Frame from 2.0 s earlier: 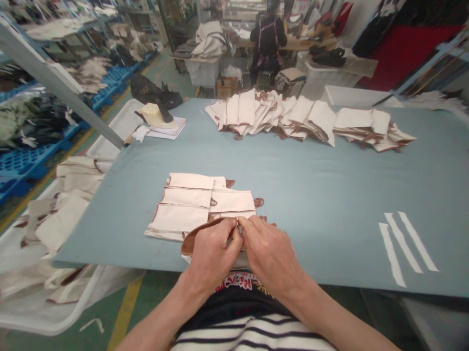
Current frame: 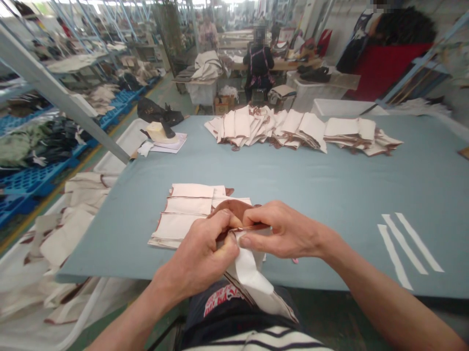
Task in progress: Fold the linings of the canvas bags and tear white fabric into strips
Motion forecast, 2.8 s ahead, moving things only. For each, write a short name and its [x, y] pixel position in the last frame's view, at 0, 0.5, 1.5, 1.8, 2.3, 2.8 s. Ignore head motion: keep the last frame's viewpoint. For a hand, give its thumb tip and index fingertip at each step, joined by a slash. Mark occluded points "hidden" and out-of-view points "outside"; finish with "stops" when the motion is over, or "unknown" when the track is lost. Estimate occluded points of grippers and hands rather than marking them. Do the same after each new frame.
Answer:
cream canvas bag with brown lining: [240, 255] [240, 246] [237, 248] [233, 247] [224, 239] [224, 245]
white fabric strip: [251, 271] [252, 281] [266, 278] [257, 278] [242, 277] [236, 282]
left hand: [231, 235]/[239, 241] [233, 243]/[246, 249] [242, 240]/[237, 250] [246, 230]/[223, 240] [214, 219]/[218, 243] [235, 231]/[213, 253]
right hand: [241, 240]/[262, 240] [242, 254]/[260, 249] [251, 239]/[273, 249] [245, 227]/[257, 244] [240, 236]/[249, 250] [244, 228]/[250, 249]

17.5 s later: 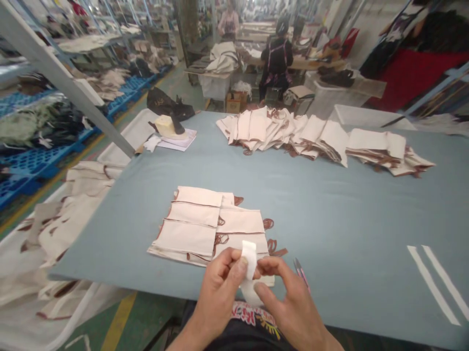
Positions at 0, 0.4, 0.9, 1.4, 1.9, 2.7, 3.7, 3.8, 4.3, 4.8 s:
white fabric strip: [248, 268] [248, 259] [253, 242] [259, 256] [266, 241] [282, 239] [258, 267] [257, 266] [258, 265] [252, 287]
cream canvas bag with brown lining: [189, 224] [189, 224] [189, 224] [191, 222] [217, 205] [216, 273] [249, 297] [251, 299] [241, 288] [234, 307]
left hand: [246, 259]/[250, 271] [242, 270]/[250, 267] [210, 245]/[216, 246] [179, 194]/[176, 191] [197, 206]/[193, 215] [223, 292]/[236, 268] [246, 294]/[238, 299] [251, 285]/[236, 296] [237, 262]/[227, 289] [243, 270]/[228, 286]
right hand: [260, 279]/[257, 273] [245, 259]/[240, 271] [250, 237]/[251, 254] [257, 253]/[257, 268] [263, 242]/[262, 252] [258, 273]/[246, 271] [246, 275]/[249, 284] [247, 272]/[250, 281] [247, 262]/[248, 275] [254, 274]/[259, 292]

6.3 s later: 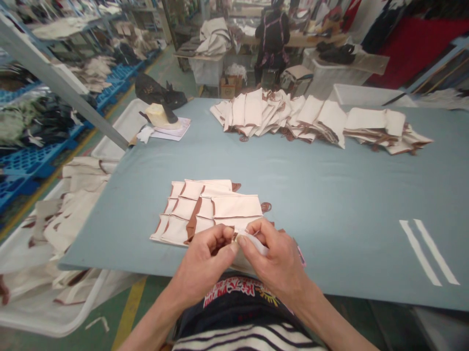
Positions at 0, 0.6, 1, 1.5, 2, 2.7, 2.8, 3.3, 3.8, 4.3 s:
white fabric strip: [254, 243] [251, 255] [249, 254] [261, 278] [258, 282] [252, 289] [252, 290] [250, 294] [259, 323] [252, 323]
cream canvas bag with brown lining: [238, 261] [238, 261] [242, 265] [245, 266] [241, 266] [237, 260] [238, 263] [233, 260] [233, 258] [221, 289]
left hand: [239, 243]/[234, 250] [231, 250]/[233, 259] [233, 249]/[234, 255] [236, 252]/[250, 265] [230, 251]/[246, 257] [230, 256]/[255, 260] [231, 255]/[255, 257] [227, 262]/[235, 265] [242, 280]/[221, 300] [225, 296]/[222, 307]
right hand: [242, 235]/[248, 242] [238, 240]/[247, 247] [242, 231]/[252, 246] [252, 251]/[236, 234] [251, 247]/[270, 252] [255, 258]/[257, 261] [255, 254]/[256, 260] [258, 253]/[252, 268] [252, 282]/[266, 299] [251, 282]/[252, 303]

